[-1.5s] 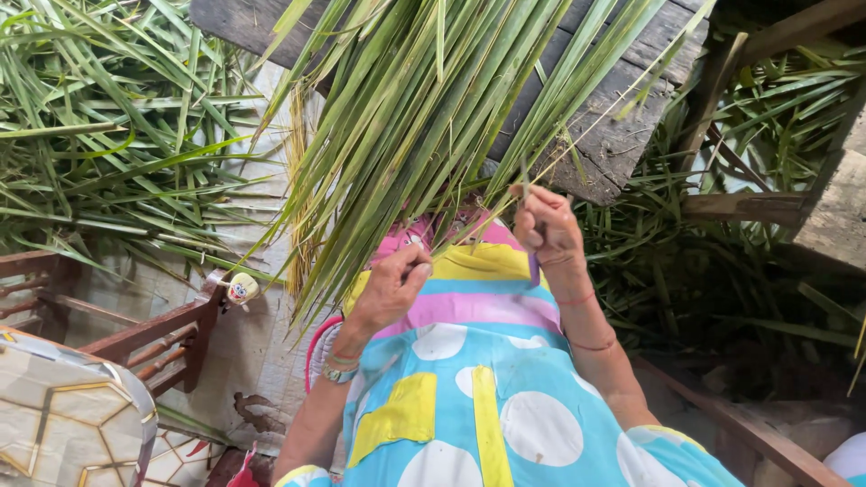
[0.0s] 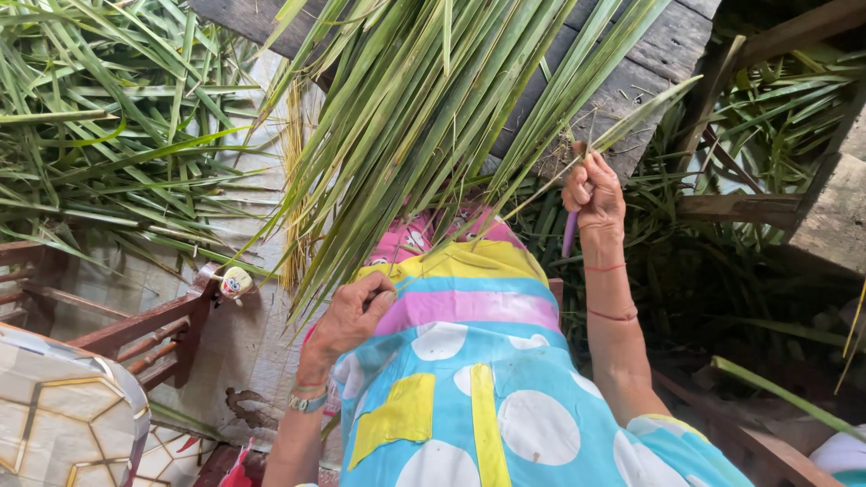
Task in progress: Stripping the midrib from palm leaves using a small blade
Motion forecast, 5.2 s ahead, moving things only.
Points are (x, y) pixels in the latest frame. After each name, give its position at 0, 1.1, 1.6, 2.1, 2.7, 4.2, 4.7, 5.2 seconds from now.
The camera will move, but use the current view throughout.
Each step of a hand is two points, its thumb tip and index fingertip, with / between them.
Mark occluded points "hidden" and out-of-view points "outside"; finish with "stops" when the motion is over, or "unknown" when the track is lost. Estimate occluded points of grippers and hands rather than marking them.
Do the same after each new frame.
small purple-handled knife: (578, 196) (551, 210) (567, 201) (540, 211) (539, 218) (504, 229) (589, 206) (646, 178)
thin palm leaf midrib: (494, 223) (462, 232) (453, 238) (480, 231) (483, 232) (477, 236) (456, 256) (420, 254)
left hand: (392, 294)/(396, 300) (373, 295)/(379, 301) (354, 302)/(360, 309) (472, 254)/(479, 255) (475, 239)/(481, 245) (480, 232)/(482, 239) (451, 270)/(453, 274) (419, 261)/(424, 265)
right hand: (586, 155)/(575, 142) (552, 180)/(539, 166) (569, 169)/(559, 155) (536, 189)/(534, 177) (533, 196)/(528, 177) (500, 225)/(493, 218) (594, 173)/(581, 154) (671, 129)/(662, 118)

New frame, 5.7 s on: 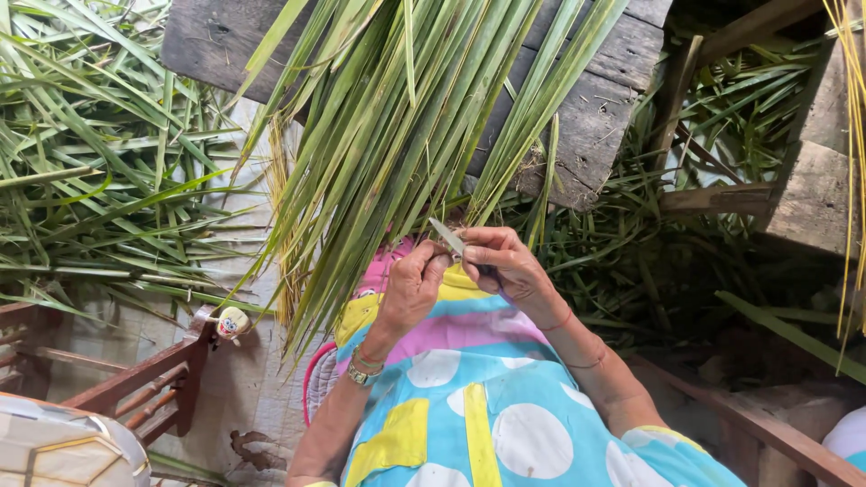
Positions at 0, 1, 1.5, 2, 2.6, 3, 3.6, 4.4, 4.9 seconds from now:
small purple-handled knife: (470, 257) (563, 197) (471, 264) (496, 246) (568, 196) (616, 176) (533, 240) (491, 229) (480, 249)
thin palm leaf midrib: (440, 253) (402, 306) (437, 257) (430, 267) (394, 297) (353, 288) (209, 180) (380, 269) (394, 268)
left hand: (446, 254)/(451, 264) (398, 311)/(405, 322) (440, 257)/(447, 267) (433, 272)/(439, 285) (390, 307)/(396, 318) (355, 288)/(369, 298) (306, 177)/(308, 172) (433, 235)/(442, 223) (454, 235)/(455, 239)
right hand: (465, 251)/(453, 233) (565, 158)/(558, 145) (464, 261)/(451, 239) (487, 231)/(473, 209) (569, 155)/(565, 132) (630, 138)/(631, 117) (526, 212)/(511, 198) (479, 206)/(472, 203) (470, 232)/(465, 222)

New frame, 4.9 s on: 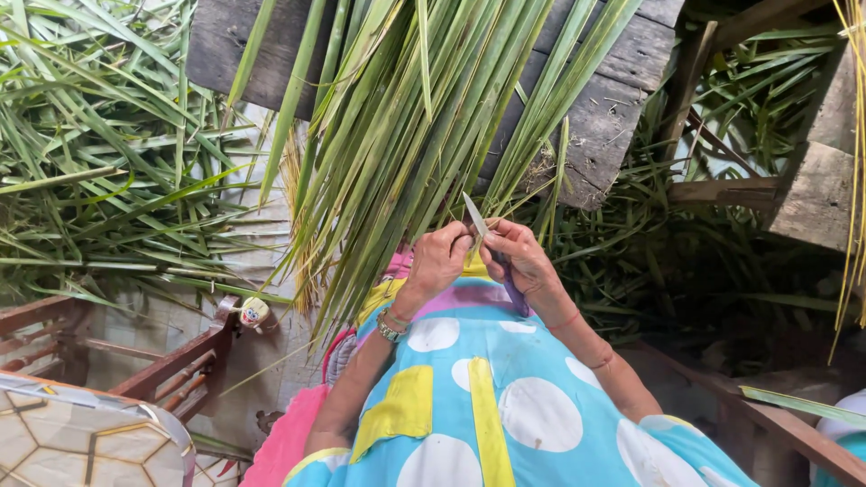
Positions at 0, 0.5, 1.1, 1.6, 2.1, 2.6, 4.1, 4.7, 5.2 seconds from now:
small purple-handled knife: (494, 252) (514, 234) (492, 250) (535, 228) (502, 245) (517, 238) (533, 226) (491, 263) (514, 240)
thin palm leaf midrib: (413, 271) (413, 282) (429, 278) (428, 284) (439, 271) (436, 281) (429, 294) (435, 282) (429, 292)
left hand: (469, 239)/(470, 242) (467, 247)/(468, 254) (472, 245)/(474, 247) (471, 256)/(476, 261) (477, 244)/(482, 248) (475, 257)/(480, 265) (465, 264)/(471, 274) (467, 255)/(472, 261) (459, 267)/(462, 276)
right hand: (484, 236)/(479, 225) (505, 225)/(499, 221) (489, 246)/(480, 227) (527, 211)/(520, 205) (496, 243)/(485, 221) (510, 227)/(498, 218) (523, 208)/(511, 197) (482, 255)/(474, 248) (506, 227)/(493, 213)

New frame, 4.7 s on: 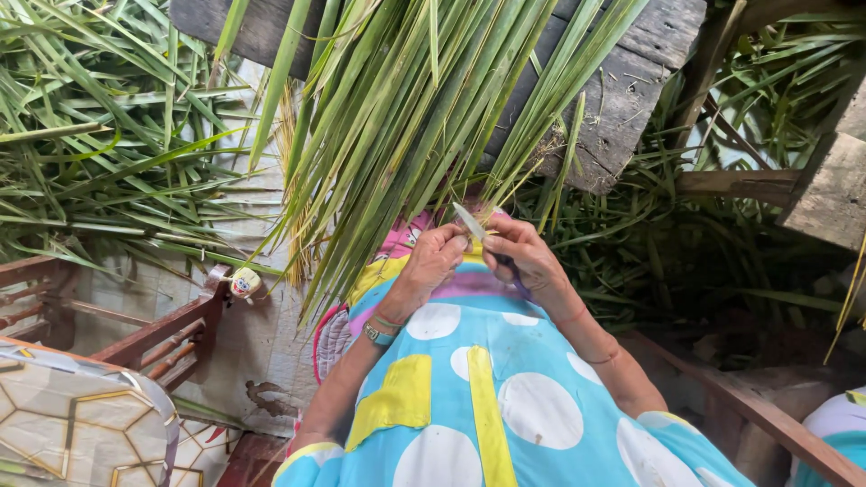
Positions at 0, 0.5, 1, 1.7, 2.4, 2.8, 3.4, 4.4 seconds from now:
small purple-handled knife: (492, 248) (517, 224) (526, 214) (558, 187) (544, 198) (544, 199) (542, 204) (540, 211)
thin palm leaf midrib: (433, 264) (425, 274) (424, 280) (234, 288) (129, 274) (133, 238) hidden hidden
left hand: (467, 238)/(472, 244) (458, 250)/(461, 259) (456, 253)/(461, 261) (260, 246)/(271, 247) (118, 282)/(148, 282) (165, 261)/(149, 251) (230, 238)/(228, 232) (494, 203)/(492, 199)
right hand: (483, 239)/(476, 231) (510, 210)/(497, 195) (521, 195)/(508, 180) (556, 159)/(549, 146) (539, 170)/(531, 161) (536, 170)/(529, 163) (534, 177)/(528, 169) (532, 189)/(527, 182)

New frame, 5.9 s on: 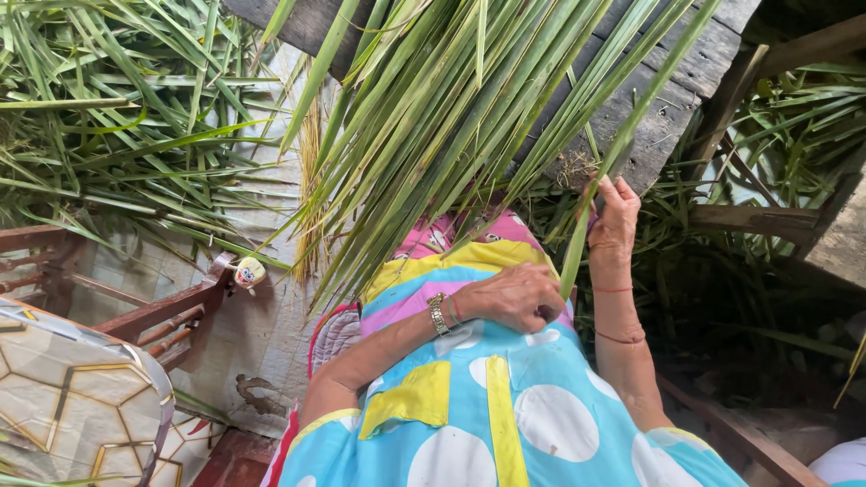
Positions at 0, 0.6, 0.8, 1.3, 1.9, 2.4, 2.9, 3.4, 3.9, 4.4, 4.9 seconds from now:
small purple-handled knife: (595, 206) (593, 240) (597, 263) (606, 162) (577, 177) (636, 191) (674, 178) (662, 185) (534, 226) (526, 227) (526, 230)
long green palm leaf: (625, 135) (594, 168) (584, 167) (467, 190) (368, 210) (659, 129) (702, 131) (692, 131) (617, 85) stops
left hand: (542, 323)/(540, 321) (562, 203)/(598, 165) (577, 194)/(600, 186) (490, 174)/(503, 159) (401, 206)/(430, 197) (564, 217)/(567, 180) (542, 245)/(550, 231) (533, 227)/(540, 233) (503, 196)/(506, 198) (492, 194)/(497, 196) (494, 196)/(497, 194)
right hand: (596, 176)/(595, 173) (569, 250)/(566, 245) (573, 279)/(577, 271) (581, 165)/(618, 126) (528, 161)/(529, 150) (608, 162)/(611, 194) (681, 139)/(663, 150) (682, 142)/(670, 154) (533, 226)/(528, 229) (526, 229)/(518, 234) (524, 232)/(515, 238)

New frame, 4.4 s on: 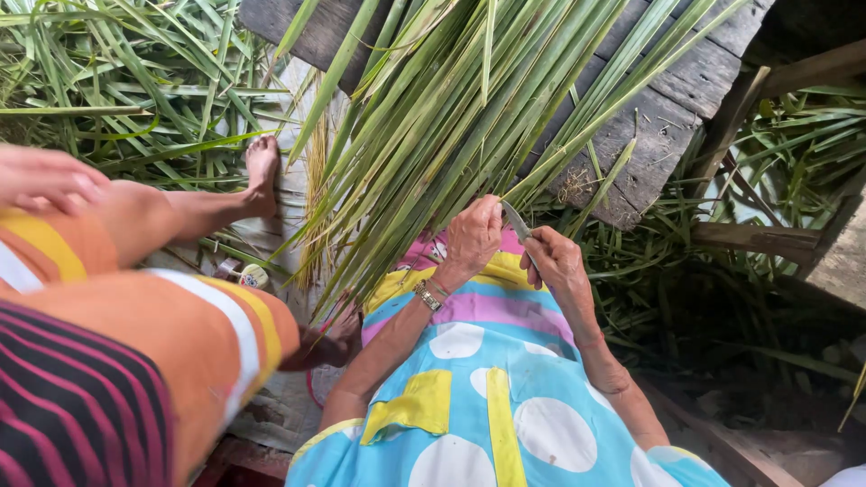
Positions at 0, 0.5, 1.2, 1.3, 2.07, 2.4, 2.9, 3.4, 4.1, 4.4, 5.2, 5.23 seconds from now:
small purple-handled knife: (528, 239) (527, 243) (521, 241) (521, 242) (549, 204) (522, 213) (552, 201) (538, 213) (528, 222) (580, 205) (627, 211) (638, 215)
long green palm leaf: (616, 103) (615, 103) (610, 104) (611, 104) (616, 123) (601, 125) (614, 150) (577, 172) (522, 211) (500, 215) (484, 216) (485, 212)
left hand: (495, 206)/(500, 208) (496, 208)/(499, 206) (492, 208)/(493, 213) (490, 206)/(492, 212) (477, 227)/(477, 231) (501, 208)/(497, 211) (464, 228)/(461, 234) (477, 229)/(479, 232) (497, 225)/(497, 227) (458, 234)/(457, 239) (453, 232)/(443, 243) (447, 230)/(437, 241)
right hand: (527, 241)/(520, 246) (525, 244)/(517, 250) (520, 242)/(513, 246) (519, 240)/(512, 245) (549, 200)/(541, 198) (524, 211)/(515, 211) (553, 194)/(543, 193) (537, 206)/(532, 209) (527, 215)/(522, 215) (581, 194)/(575, 193) (630, 186)/(624, 188) (642, 185)/(635, 186)

